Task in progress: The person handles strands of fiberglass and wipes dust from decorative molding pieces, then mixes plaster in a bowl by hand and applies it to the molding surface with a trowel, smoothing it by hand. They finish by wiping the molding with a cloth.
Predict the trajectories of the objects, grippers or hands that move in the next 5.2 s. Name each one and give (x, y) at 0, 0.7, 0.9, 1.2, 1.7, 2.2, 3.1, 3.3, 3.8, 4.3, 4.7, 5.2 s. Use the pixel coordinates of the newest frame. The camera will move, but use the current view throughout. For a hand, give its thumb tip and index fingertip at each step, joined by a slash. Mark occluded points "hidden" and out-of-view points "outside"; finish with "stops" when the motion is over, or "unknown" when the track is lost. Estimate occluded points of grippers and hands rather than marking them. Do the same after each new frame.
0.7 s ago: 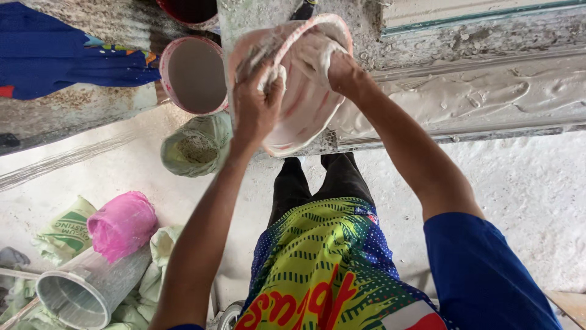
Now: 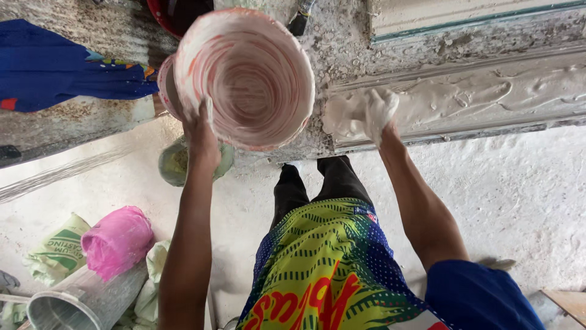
plaster-coated pink mixing bowl: (245, 80) outside outside outside outside outside hidden hidden hidden hidden hidden hidden
curved pink plastic scraper: hidden outside outside outside outside outside (350, 82) (359, 75) (317, 87) (315, 98) (321, 94) (333, 87)
left hand: (202, 102)/(185, 96) outside outside outside (267, 159)/(247, 154) (280, 117)/(271, 105) (322, 125)/(326, 123) (327, 124)/(331, 119) (317, 128)/(310, 123) (326, 133)/(313, 130) (332, 129)/(318, 125) (347, 125)/(333, 119)
right hand: (354, 95)/(360, 89) (394, 106)/(402, 118) (397, 78)/(402, 94) outside outside outside (415, 49)/(399, 53) (409, 45)/(398, 51) (336, 56)/(325, 58) (314, 65)/(308, 66) (323, 61)/(311, 60) (335, 53)/(336, 53)

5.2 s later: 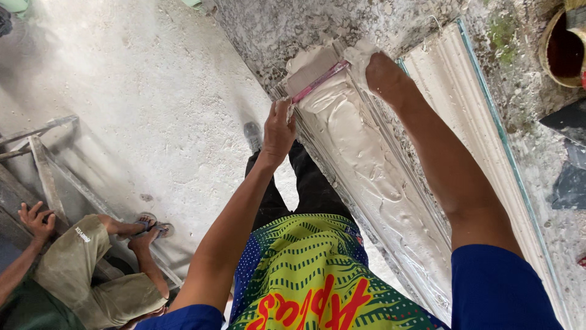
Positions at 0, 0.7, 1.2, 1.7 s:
curved pink plastic scraper: (320, 82) (363, 150) (410, 216) (452, 285)
left hand: (291, 116)/(290, 99) (340, 171)/(339, 160) (387, 229)/(385, 221) (430, 293)/(429, 287)
right hand: (351, 64)/(351, 66) (394, 133)/(387, 130) (440, 198)/(431, 192) (480, 270)/(471, 263)

